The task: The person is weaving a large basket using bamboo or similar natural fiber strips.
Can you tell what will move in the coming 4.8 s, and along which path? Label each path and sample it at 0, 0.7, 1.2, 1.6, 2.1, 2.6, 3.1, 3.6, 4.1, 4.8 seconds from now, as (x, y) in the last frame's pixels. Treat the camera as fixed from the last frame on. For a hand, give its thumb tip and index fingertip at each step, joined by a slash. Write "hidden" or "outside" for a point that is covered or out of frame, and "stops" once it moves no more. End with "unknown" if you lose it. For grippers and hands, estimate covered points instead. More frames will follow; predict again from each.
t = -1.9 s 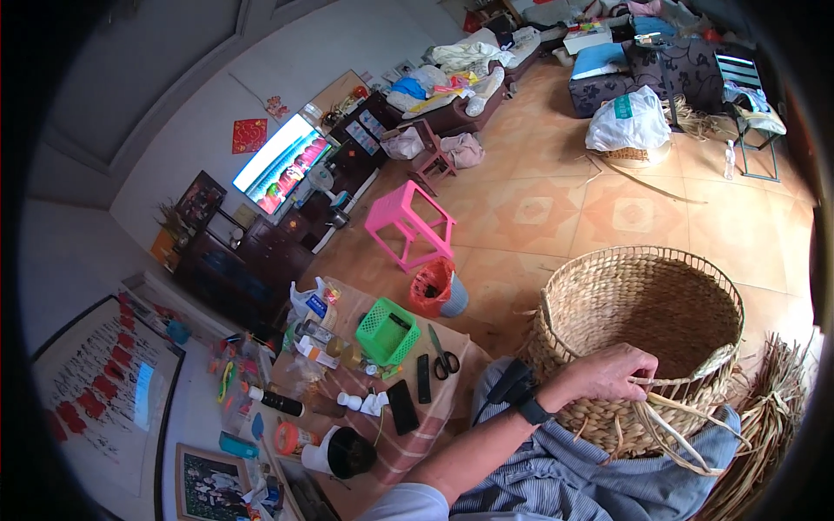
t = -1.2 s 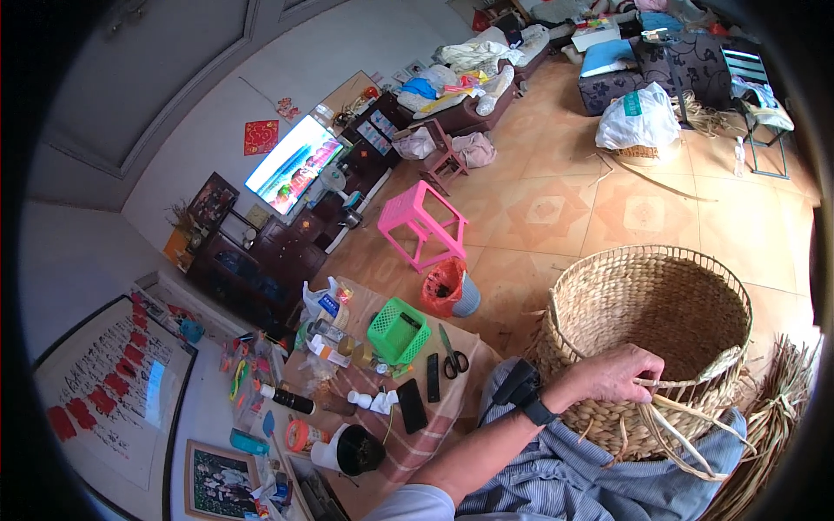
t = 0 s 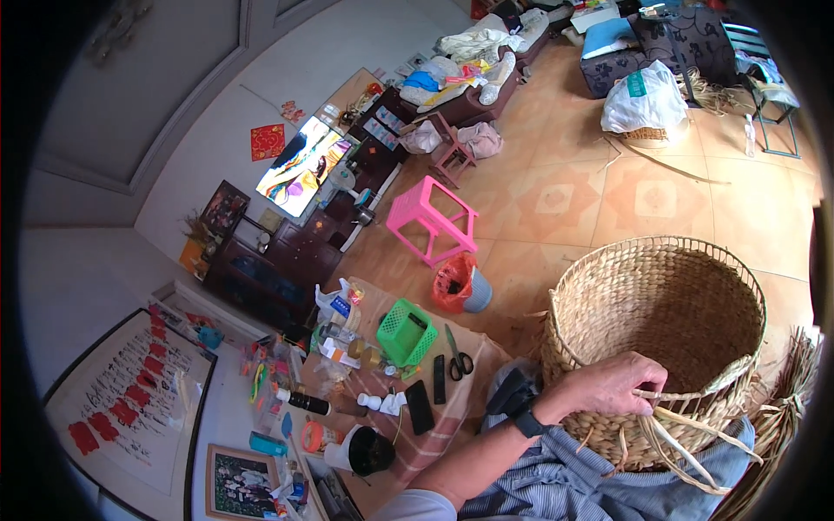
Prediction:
large woven basket: (652, 341) (652, 342) (649, 345) (642, 347) (650, 349) (666, 358) (652, 349) (642, 343) (644, 346) (648, 341)
dried fiber strip: hidden hidden hidden hidden (730, 484) (738, 484) hidden (723, 444) (712, 432) (685, 405)
left hand: (642, 414)/(643, 394) (642, 414)/(642, 395) (647, 412)/(649, 390) (652, 407)/(653, 389) (624, 394)/(619, 384) (635, 396)/(632, 385) (644, 399)/(644, 384) (646, 387)/(656, 373) (661, 388)/(670, 374) (665, 389)/(676, 371)
right hand: (702, 429)/(708, 420) (678, 440)/(681, 433) (665, 444)/(667, 437) (654, 429)/(654, 423) outside/(696, 519) outside unknown

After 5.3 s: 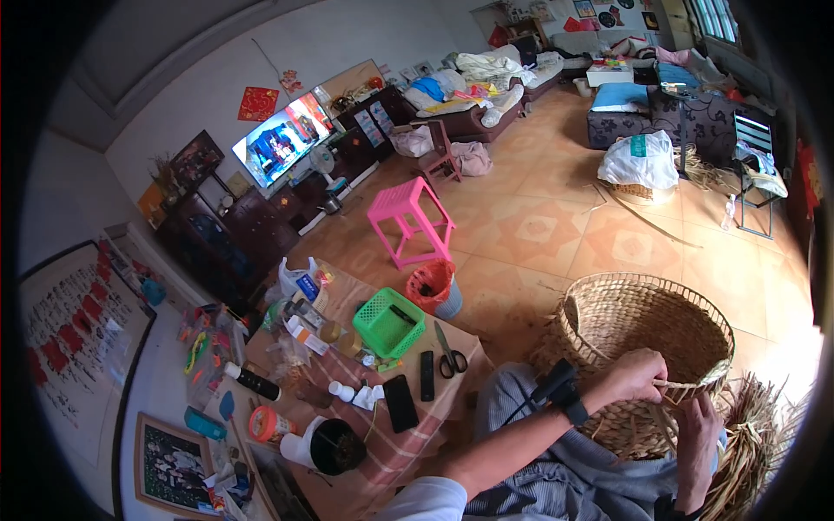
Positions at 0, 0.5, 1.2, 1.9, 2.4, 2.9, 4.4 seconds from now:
large woven basket: (641, 354) (641, 353) (634, 352) (630, 352) (620, 358) stops
dried fiber strip: (671, 409) (682, 405) (710, 424) (697, 458) (679, 483) (680, 477) (631, 452)
left hand: (652, 401)/(653, 392) (646, 392)/(644, 386) (644, 388)/(648, 379) (657, 399)/(656, 385) (628, 421)/(630, 408) (628, 420)/(628, 417) (624, 411)/(631, 405)
right hand: (677, 415)/(682, 410) (645, 426)/(658, 411) (664, 407)/(665, 392) (664, 408)/(669, 405) (639, 428)/(643, 415) (644, 435)/(640, 418) (628, 424)/(634, 423)

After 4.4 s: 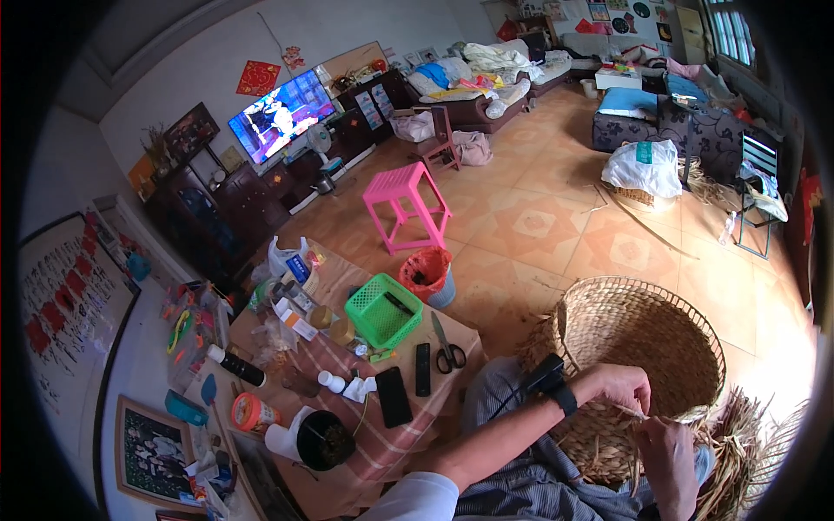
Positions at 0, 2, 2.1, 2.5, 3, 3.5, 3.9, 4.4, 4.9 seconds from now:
dried fiber strip: (636, 462) (635, 440) (636, 437) (683, 380) (689, 398) (689, 412) (688, 403) (665, 387) (648, 405)
right hand: (639, 435)/(645, 435) (642, 411)/(642, 400) (644, 409)/(643, 398) (709, 327)/(711, 331) (753, 391)/(759, 376) (659, 452)/(665, 439) (644, 447)/(654, 428) (639, 440)/(645, 433) (640, 447)/(641, 435)

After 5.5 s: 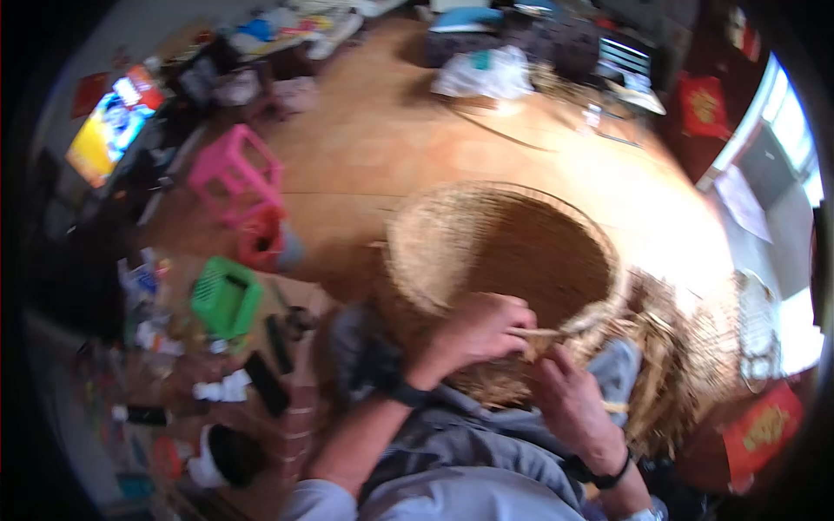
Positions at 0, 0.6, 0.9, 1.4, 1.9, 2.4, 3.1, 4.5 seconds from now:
large woven basket: (502, 287) (496, 282) (503, 284) (540, 285) (535, 285) (537, 284) (532, 282) (506, 284)
dried fiber strip: (547, 345) (575, 368) (593, 371) (572, 371) (562, 375) (562, 374) (570, 372) (614, 376)
dried fiber strip: hidden hidden hidden (615, 405) (599, 398) (600, 409) hidden (565, 334)
left hand: (525, 347)/(526, 332) (530, 346)/(529, 327) (526, 349)/(526, 331) (485, 344)/(484, 326) (477, 345)/(475, 327) (475, 343)/(474, 324) (488, 344)/(486, 330) (526, 334)/(529, 324)
right hand: (539, 383)/(542, 378) (622, 394)/(613, 395) (667, 387)/(662, 379) (604, 422)/(604, 422) (574, 424)/(576, 422) (577, 432)/(580, 430) (533, 472)/(538, 462) (554, 351)/(559, 355)

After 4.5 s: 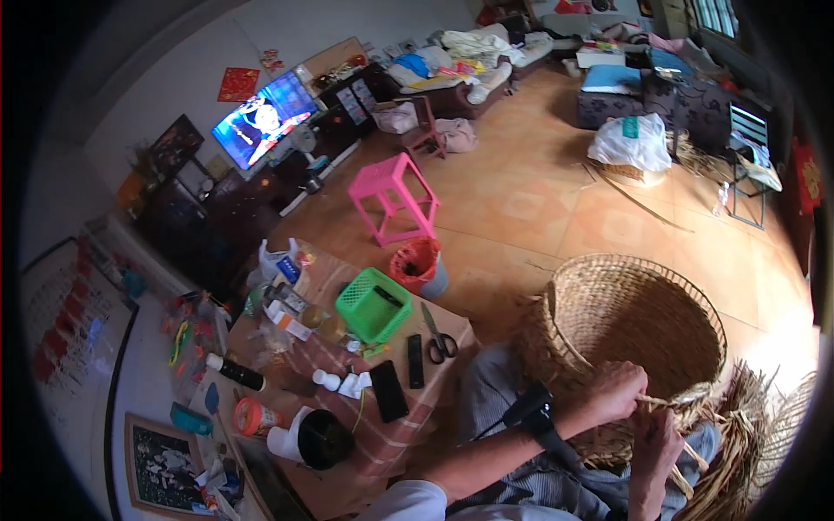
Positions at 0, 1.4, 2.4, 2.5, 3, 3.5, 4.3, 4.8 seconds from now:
dried fiber strip: (691, 451) (688, 455) (699, 433) (699, 433) (680, 424) (677, 426) (688, 430) (690, 428)
dried fiber strip: (662, 406) (665, 413) (641, 429) (641, 429) (628, 427) (622, 427) (650, 420) (647, 410)
right hand: (649, 420)/(652, 424) (643, 420)/(651, 413) (647, 445)/(653, 426) (643, 448)/(652, 429) (627, 440)/(640, 423) (622, 447)/(631, 438) (648, 433)/(662, 435) (642, 420)/(649, 424)

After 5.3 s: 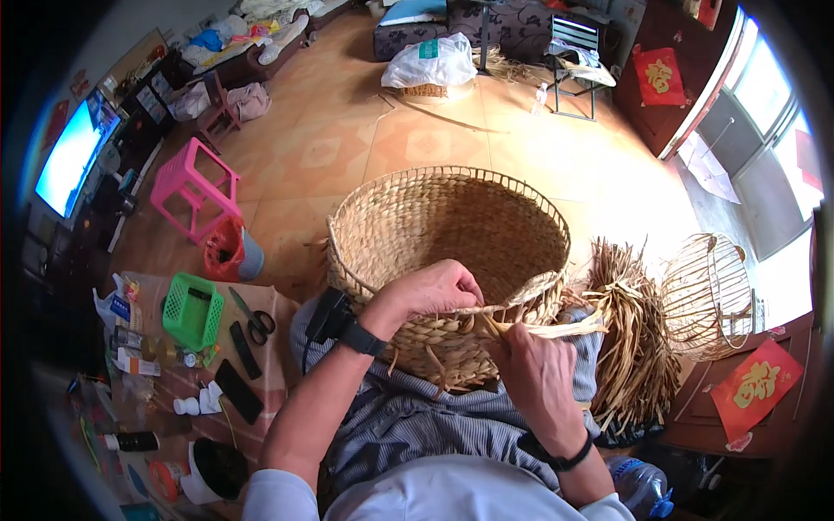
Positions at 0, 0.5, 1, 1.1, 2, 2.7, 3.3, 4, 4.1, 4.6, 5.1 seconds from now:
dried fiber strip: (554, 330) (554, 330) (554, 330) (554, 330) (541, 334) (508, 333) (577, 350) (577, 355) (579, 353) (567, 353) (574, 358)
dried fiber strip: (493, 326) (469, 298) (475, 332) (468, 316) (551, 259) (532, 290) (523, 301) (531, 289) (531, 285) (506, 263) (514, 268)
left hand: (473, 308)/(474, 306) (471, 287)/(461, 281) (458, 330)/(441, 293) (457, 322)/(442, 296) (471, 314)/(467, 304) (466, 327)/(491, 299) (474, 335)/(480, 321) (476, 329)/(474, 317) (466, 331)/(466, 320) (434, 305)/(435, 287) (449, 304)/(447, 294)
right hand: (490, 341)/(510, 347) (488, 323)/(514, 320) (475, 286)/(485, 277) (493, 271)/(498, 261) (583, 202)/(586, 209) (579, 311)/(581, 292) (500, 344)/(506, 324) (485, 348)/(491, 335) (477, 352)/(480, 338) (443, 316)/(438, 285) (451, 341)/(442, 309)

